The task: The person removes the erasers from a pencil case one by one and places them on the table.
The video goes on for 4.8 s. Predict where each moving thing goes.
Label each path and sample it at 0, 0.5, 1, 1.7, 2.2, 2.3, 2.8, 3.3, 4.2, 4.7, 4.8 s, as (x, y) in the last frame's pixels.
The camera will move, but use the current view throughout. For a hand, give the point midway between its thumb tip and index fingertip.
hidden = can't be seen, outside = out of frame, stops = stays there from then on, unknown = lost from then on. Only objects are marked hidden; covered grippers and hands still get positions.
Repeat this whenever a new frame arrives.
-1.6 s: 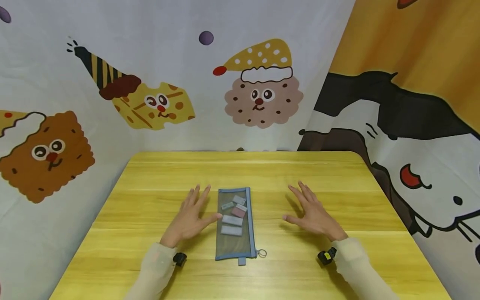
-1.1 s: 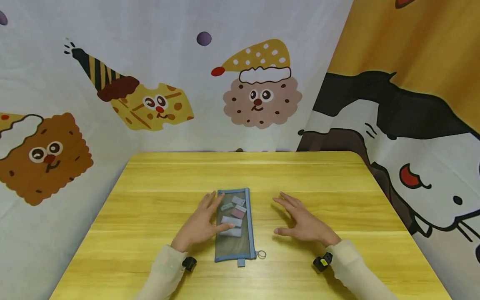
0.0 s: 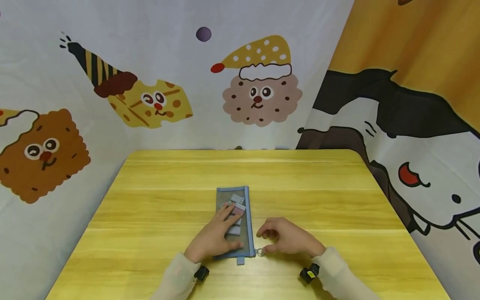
right hand: (261, 246) (260, 254) (257, 251) (257, 249) (256, 245) (256, 244) (256, 240) (255, 232) (254, 223) (254, 219) (254, 218)

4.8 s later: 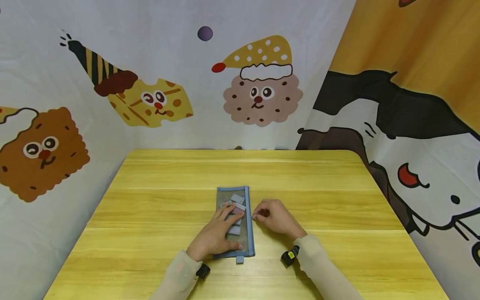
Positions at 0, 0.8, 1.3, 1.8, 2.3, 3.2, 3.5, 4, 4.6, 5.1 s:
right hand: (254, 219) (253, 208) (253, 201) (253, 196) (254, 191) (254, 187) (259, 190) (258, 201) (254, 210) (255, 212)

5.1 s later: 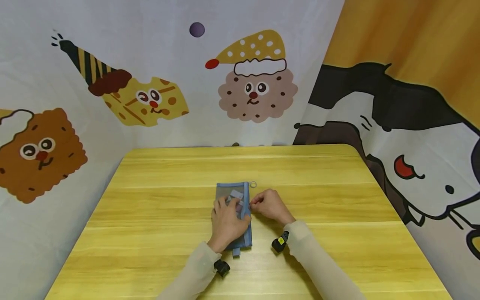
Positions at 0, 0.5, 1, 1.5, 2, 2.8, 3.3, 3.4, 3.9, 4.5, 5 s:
left hand: (245, 209) (240, 203) (230, 202) (218, 199) (207, 196) (218, 193) (221, 192) (221, 192) (223, 192) stops

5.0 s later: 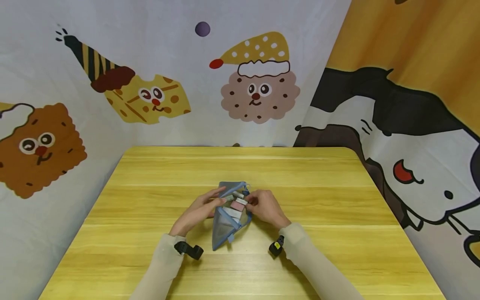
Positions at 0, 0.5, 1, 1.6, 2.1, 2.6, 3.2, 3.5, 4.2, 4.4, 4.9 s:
slim white eraser: (241, 202) (244, 202) (248, 202) (262, 191) (278, 186) (291, 181) stops
right hand: (246, 205) (250, 206) (254, 205) (268, 194) (284, 189) (296, 184) (300, 182) (299, 183) (299, 182) (296, 183) (285, 188)

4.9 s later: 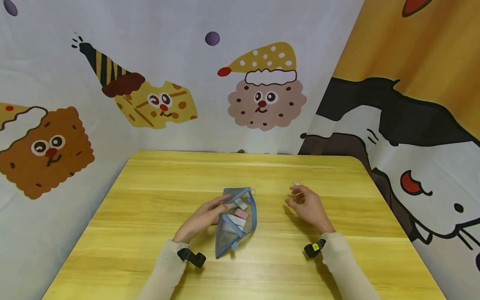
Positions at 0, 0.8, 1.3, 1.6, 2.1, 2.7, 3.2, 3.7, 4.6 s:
right hand: (290, 195) (277, 198) (266, 205) (258, 207) (252, 214) (248, 217) stops

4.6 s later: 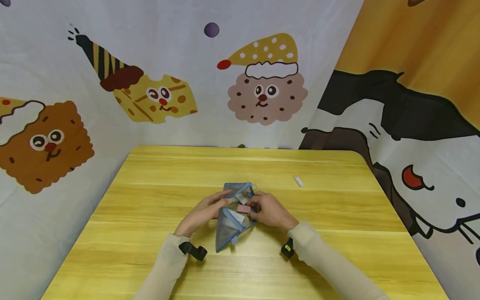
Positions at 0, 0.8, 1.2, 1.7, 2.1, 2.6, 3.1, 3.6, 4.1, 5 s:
pink eraser: (244, 208) (248, 207) (254, 200) (265, 192) (274, 187) (283, 184) (290, 183) stops
right hand: (247, 212) (251, 210) (259, 204) (269, 196) (279, 190) (286, 187) (294, 185) (296, 187) (294, 187) (285, 190)

